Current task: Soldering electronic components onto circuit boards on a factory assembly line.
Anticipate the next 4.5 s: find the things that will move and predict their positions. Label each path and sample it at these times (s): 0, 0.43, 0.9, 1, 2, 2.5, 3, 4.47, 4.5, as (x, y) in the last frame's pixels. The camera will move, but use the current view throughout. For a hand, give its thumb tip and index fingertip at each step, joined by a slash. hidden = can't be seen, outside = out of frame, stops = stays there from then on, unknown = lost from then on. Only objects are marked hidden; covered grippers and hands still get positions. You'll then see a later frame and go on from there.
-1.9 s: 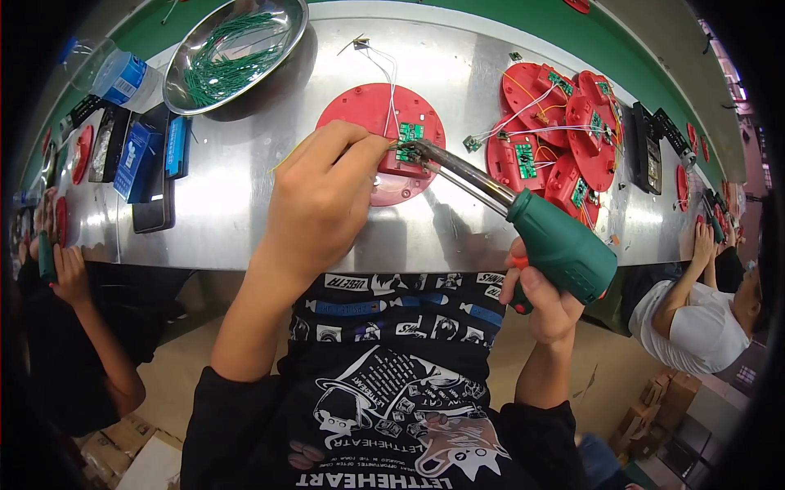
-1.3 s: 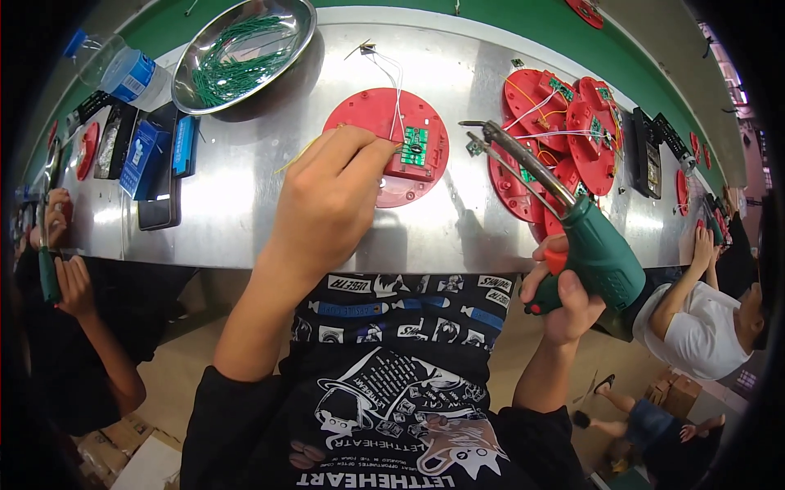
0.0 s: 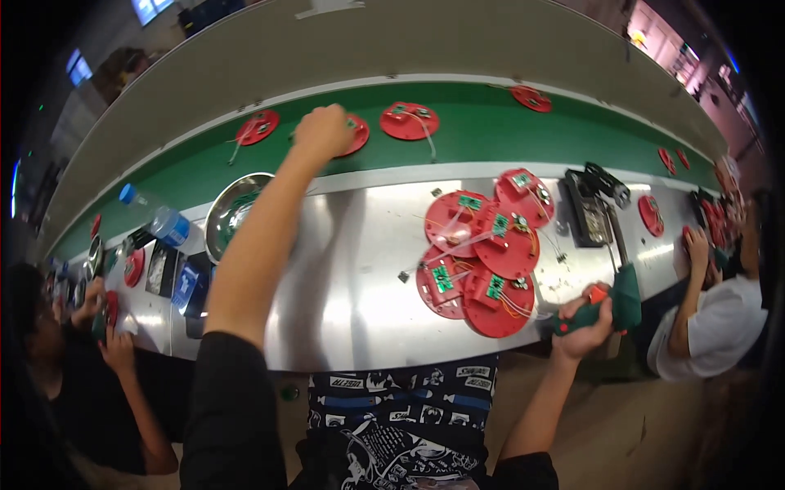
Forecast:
green soldering gun: (623, 298) (625, 301) (624, 291) (628, 292) (627, 284) (627, 288) (630, 288) (455, 341) (454, 341)
red disc with circuit board: (346, 135) (330, 121) stops
red disc with circuit board: (408, 120) (428, 123) (418, 133) (416, 158) (349, 286) (349, 286) (352, 284) (317, 305) (317, 305)
thin green wire: hidden hidden hidden hidden hidden hidden (332, 279) (324, 316) (324, 316)
left hand: (360, 129)/(340, 126) (432, 120)/(400, 115) (410, 132)/(385, 134) (401, 161)/(380, 158) (270, 202)/(272, 197) (282, 199)/(281, 199) (346, 288)/(321, 265) (318, 312)/(316, 304) (319, 315)/(316, 304)
right hand: (611, 302)/(600, 285) (614, 308)/(603, 289) (613, 295)/(602, 277) (615, 297)/(603, 279) (616, 290)/(602, 274) (618, 294)/(601, 276) (619, 295)/(605, 275) (431, 374)/(433, 353) (431, 373)/(432, 348)

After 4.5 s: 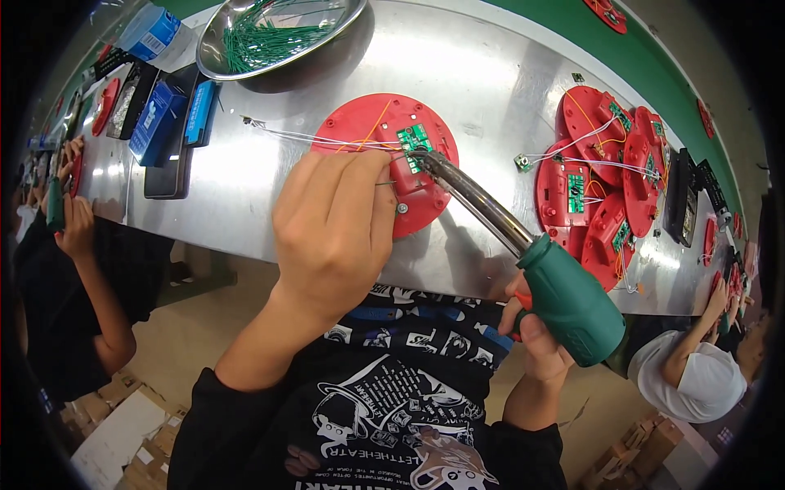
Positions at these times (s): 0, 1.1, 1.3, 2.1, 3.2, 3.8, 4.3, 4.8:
green soldering gun: (558, 284) (591, 273) (588, 275) (607, 273) (589, 284) (565, 277) (575, 276) (635, 335)
right hand: (514, 317)/(521, 280) (551, 319)/(545, 271) (552, 313)/(545, 268) (576, 299)/(568, 263) (543, 320)/(555, 248) (529, 318)/(533, 259) (536, 315)/(534, 261) (603, 354)/(605, 299)

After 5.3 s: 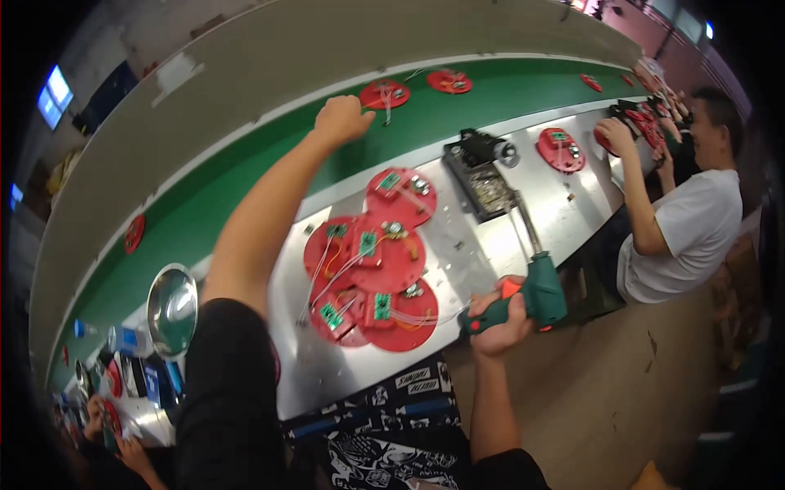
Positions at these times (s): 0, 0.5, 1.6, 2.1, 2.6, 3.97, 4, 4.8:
green soldering gun: (542, 285) (524, 283) (365, 360) (361, 367) (358, 357) (357, 368) stops
red disc with circuit board: (384, 94) (375, 108) (386, 221) stops
thin green wire: hidden hidden (251, 376) (252, 357) stops
left hand: (369, 118)/(352, 114) (362, 85)/(356, 92) (243, 372)/(239, 370) (254, 371)/(249, 363) (256, 374)/(249, 361) (258, 372)/(248, 360) (258, 372)/(248, 360) (253, 366)/(248, 361)
right hand: (520, 295)/(509, 277) (502, 287)/(502, 273) (364, 393)/(348, 361) (359, 399)/(346, 369) (354, 394)/(353, 368) (355, 404)/(345, 372) stops

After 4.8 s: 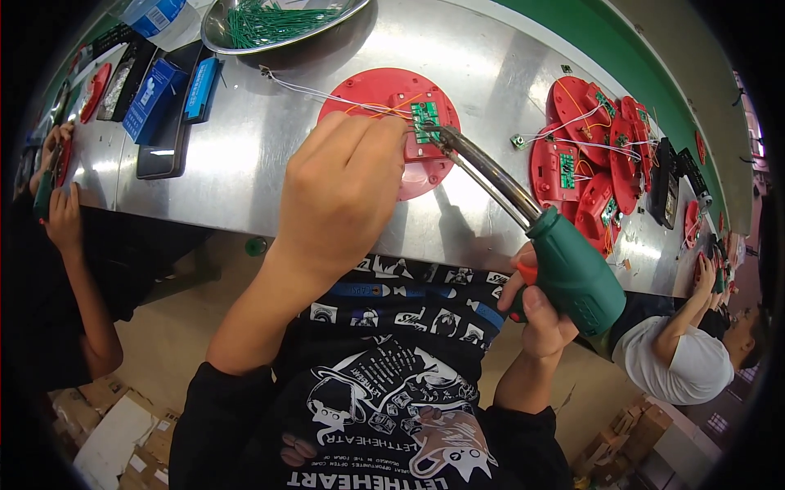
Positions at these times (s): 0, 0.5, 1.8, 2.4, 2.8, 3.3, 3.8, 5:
green soldering gun: (565, 257) (565, 256) (554, 255) (588, 264) (634, 267) (668, 293) (656, 312) (666, 281)
red disc with circuit board: (391, 131) (391, 131) (391, 131) (391, 131) (391, 131) (474, 65) outside outside
red disc with circuit board: hidden hidden hidden hidden outside outside outside (445, 127)
left hand: (392, 140)/(398, 127) (392, 141)/(399, 127) (391, 152)/(400, 134) (393, 151)/(401, 134) (393, 148)/(400, 130) (461, 77)/(483, 36) outside (428, 85)/(413, 75)
right hand: (526, 297)/(534, 237) (523, 295)/(531, 243) (513, 295)/(523, 251) (542, 298)/(555, 247) (599, 287)/(601, 244) (652, 296)/(653, 268) (641, 306)/(642, 283) (654, 275)/(651, 255)

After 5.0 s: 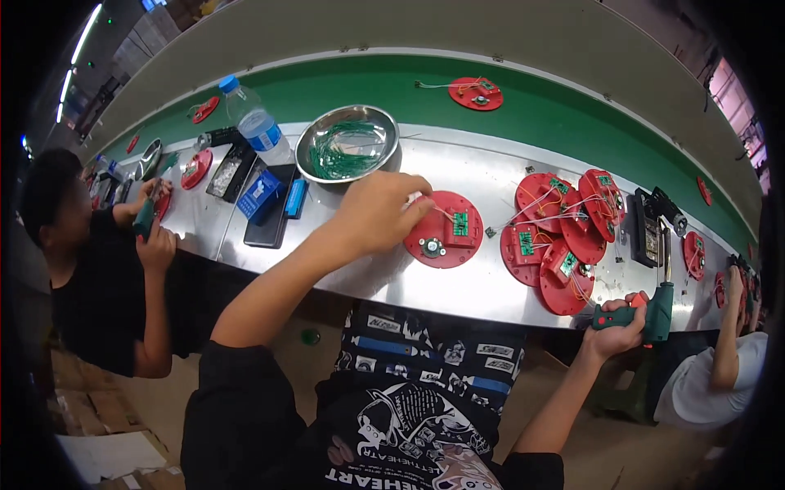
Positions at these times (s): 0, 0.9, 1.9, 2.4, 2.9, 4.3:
green soldering gun: (659, 309) (660, 309) (538, 300) (551, 290) stops
thin green wire: hidden (357, 139) (450, 225) stops
left hand: (427, 204)/(420, 199) (364, 138)/(364, 135) (438, 229)/(440, 223) (442, 230)/(442, 225) (440, 232)/(442, 224) (434, 238)/(444, 222)
right hand: (644, 308)/(640, 293) (647, 309)/(641, 291) (513, 326)/(517, 295) (528, 314)/(526, 296) (531, 316)/(532, 290) (530, 313)/(528, 295)

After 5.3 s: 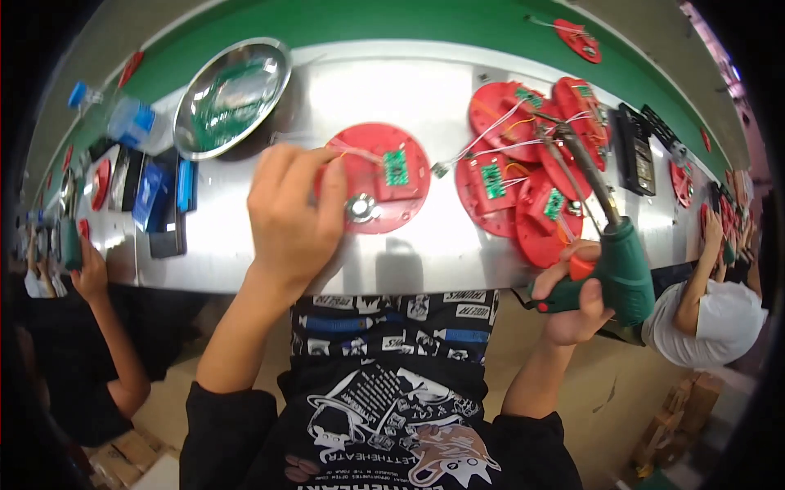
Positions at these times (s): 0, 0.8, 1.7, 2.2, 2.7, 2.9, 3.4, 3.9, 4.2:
green soldering gun: (622, 263) (658, 269) (660, 261) (661, 259) (661, 259) (661, 259) (665, 269) (520, 284) (513, 282)
red disc with circuit board: (580, 120) (586, 140) (356, 210) stops
red disc with circuit board: (373, 178) outside outside outside outside outside outside hidden hidden
thin green wire: hidden hidden hidden hidden hidden hidden (248, 83) (363, 204) (365, 204)
left hand: (333, 166)/(332, 158) (591, 134)/(569, 100) (347, 201)/(340, 195) (232, 84)/(239, 70) (251, 94)/(255, 89) (260, 99)/(259, 96) (246, 80)/(247, 78) (349, 216)/(350, 206) (350, 216)/(351, 207)
right hand: (593, 285)/(582, 245) (647, 262)/(635, 245) (650, 259)/(633, 238) (651, 257)/(633, 237) (654, 259)/(637, 235) (652, 258)/(637, 235) (651, 270)/(641, 243) (488, 317)/(492, 285) (489, 317)/(488, 279)

